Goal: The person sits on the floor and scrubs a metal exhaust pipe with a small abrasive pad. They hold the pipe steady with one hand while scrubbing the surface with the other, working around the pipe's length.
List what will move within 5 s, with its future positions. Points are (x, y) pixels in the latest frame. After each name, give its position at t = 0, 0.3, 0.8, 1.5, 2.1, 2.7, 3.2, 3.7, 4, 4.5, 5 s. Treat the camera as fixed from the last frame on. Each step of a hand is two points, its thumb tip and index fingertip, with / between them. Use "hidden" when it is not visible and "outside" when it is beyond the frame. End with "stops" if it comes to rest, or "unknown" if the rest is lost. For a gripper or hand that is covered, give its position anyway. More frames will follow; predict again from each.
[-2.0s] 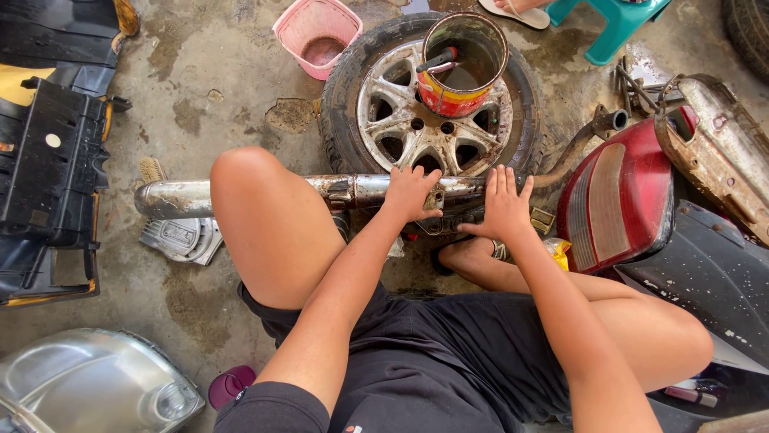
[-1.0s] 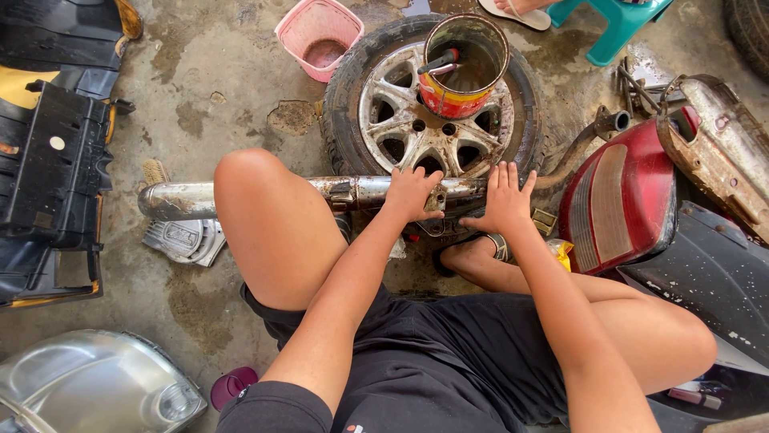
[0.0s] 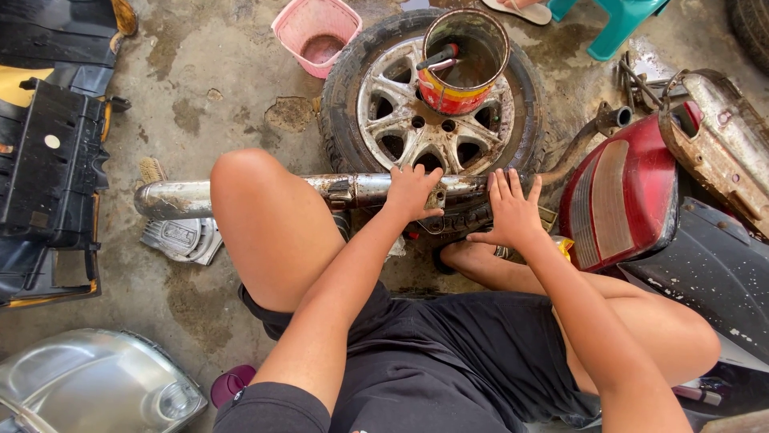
rusty chrome exhaust pipe: (367, 189) (367, 191) (388, 201) (393, 191) (380, 183) (381, 186) (378, 188) stops
small reddish-brown abrasive pad: hidden hidden hidden hidden (495, 176) (527, 156) (489, 187) hidden hidden hidden (487, 184)
left hand: (442, 212)/(439, 169) (405, 210)/(441, 177) (478, 73)/(462, 85) (515, 70)/(498, 91) (465, 198)/(462, 179) (458, 197)/(464, 178) (458, 191)/(460, 180) (456, 191)/(459, 181) (455, 191)/(459, 181) stops
right hand: (466, 242)/(493, 177) (464, 227)/(495, 170) (461, 238)/(492, 178) (464, 231)/(495, 170) (471, 223)/(498, 169) (528, 165)/(525, 156) (482, 239)/(494, 177) (494, 240)/(494, 177) (491, 229)/(490, 174) (502, 223)/(495, 171) (492, 243)/(489, 181)

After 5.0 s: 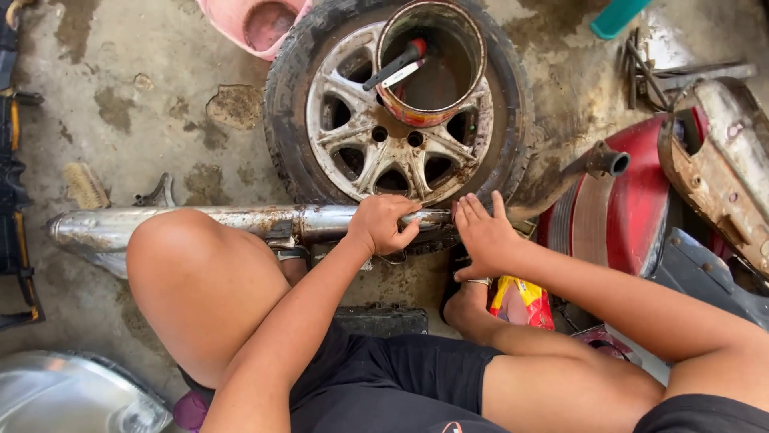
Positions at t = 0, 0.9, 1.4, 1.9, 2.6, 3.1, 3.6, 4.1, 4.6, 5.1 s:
right hand: (456, 282)/(457, 208) (454, 287)/(456, 212) (456, 286)/(454, 213) (461, 280)/(459, 208) (470, 257)/(464, 199) (461, 267)/(462, 200) (463, 268)/(466, 201) (464, 268)/(464, 199) (460, 268)/(465, 197) (459, 283)/(463, 204)

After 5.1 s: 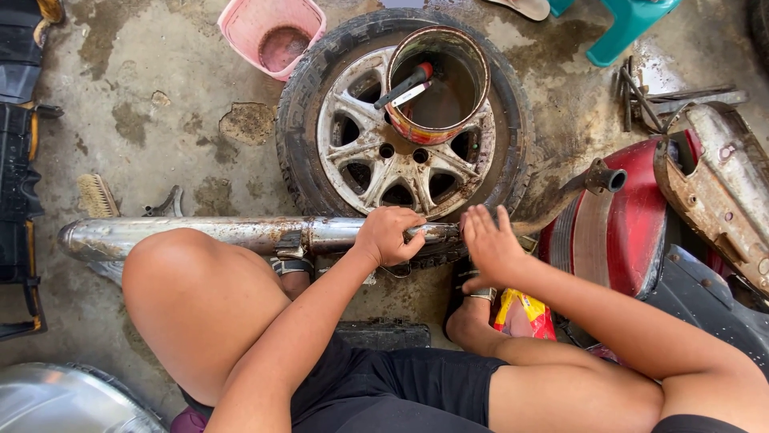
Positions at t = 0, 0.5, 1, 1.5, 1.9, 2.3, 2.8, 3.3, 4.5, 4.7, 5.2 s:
right hand: (464, 297)/(468, 219) (447, 296)/(462, 218) (451, 294)/(464, 216) (452, 285)/(465, 220) (459, 292)/(466, 222) (463, 288)/(470, 218) (462, 289)/(467, 220) (467, 291)/(467, 220) (467, 289)/(466, 221) (460, 297)/(462, 226) (446, 281)/(464, 225)

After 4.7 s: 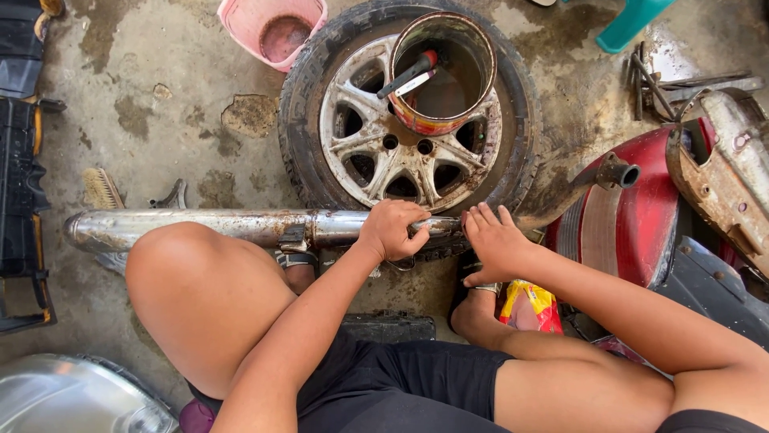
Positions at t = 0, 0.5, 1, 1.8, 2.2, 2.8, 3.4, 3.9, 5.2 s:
small reddish-brown abrasive pad: (465, 220) (465, 218) (466, 215) (463, 217) hidden hidden (451, 213) (462, 215) hidden
right hand: (465, 289)/(467, 217) (450, 273)/(468, 216) (466, 235)/(472, 228) (469, 236)/(466, 220) (468, 237)/(465, 213) (462, 233)/(448, 204) (458, 241)/(451, 212) (457, 237)/(449, 206) (439, 280)/(450, 211)

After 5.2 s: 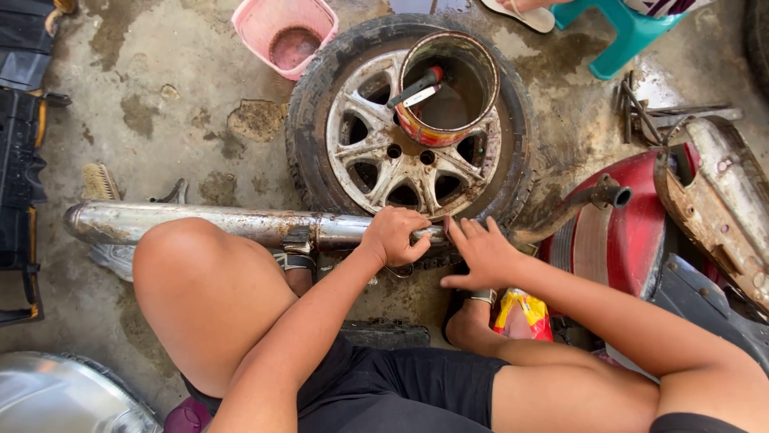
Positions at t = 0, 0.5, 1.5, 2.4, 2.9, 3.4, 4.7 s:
right hand: (438, 286)/(450, 220) (440, 284)/(445, 221) (457, 287)/(454, 224) (450, 294)/(455, 226) (458, 284)/(457, 221) (459, 281)/(460, 220) (445, 289)/(453, 221)

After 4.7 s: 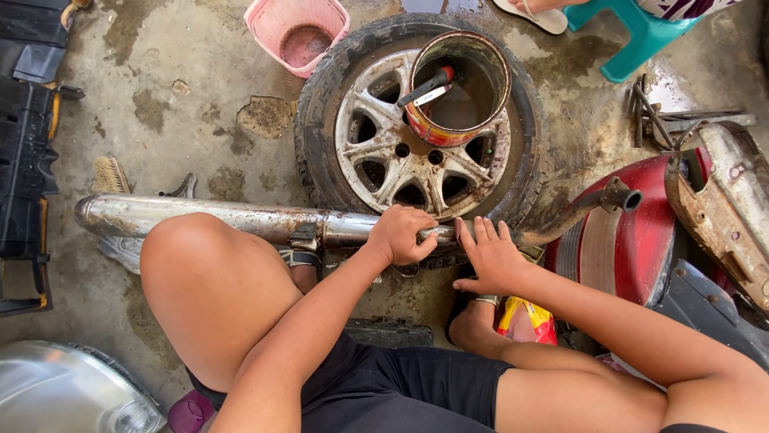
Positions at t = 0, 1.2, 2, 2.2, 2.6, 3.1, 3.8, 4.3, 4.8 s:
right hand: (452, 290)/(461, 222) (446, 301)/(458, 227) (447, 302)/(460, 230) (447, 289)/(461, 223) (453, 289)/(462, 223) (446, 293)/(460, 231) (445, 273)/(468, 218) (450, 280)/(472, 218) (459, 284)/(480, 224)

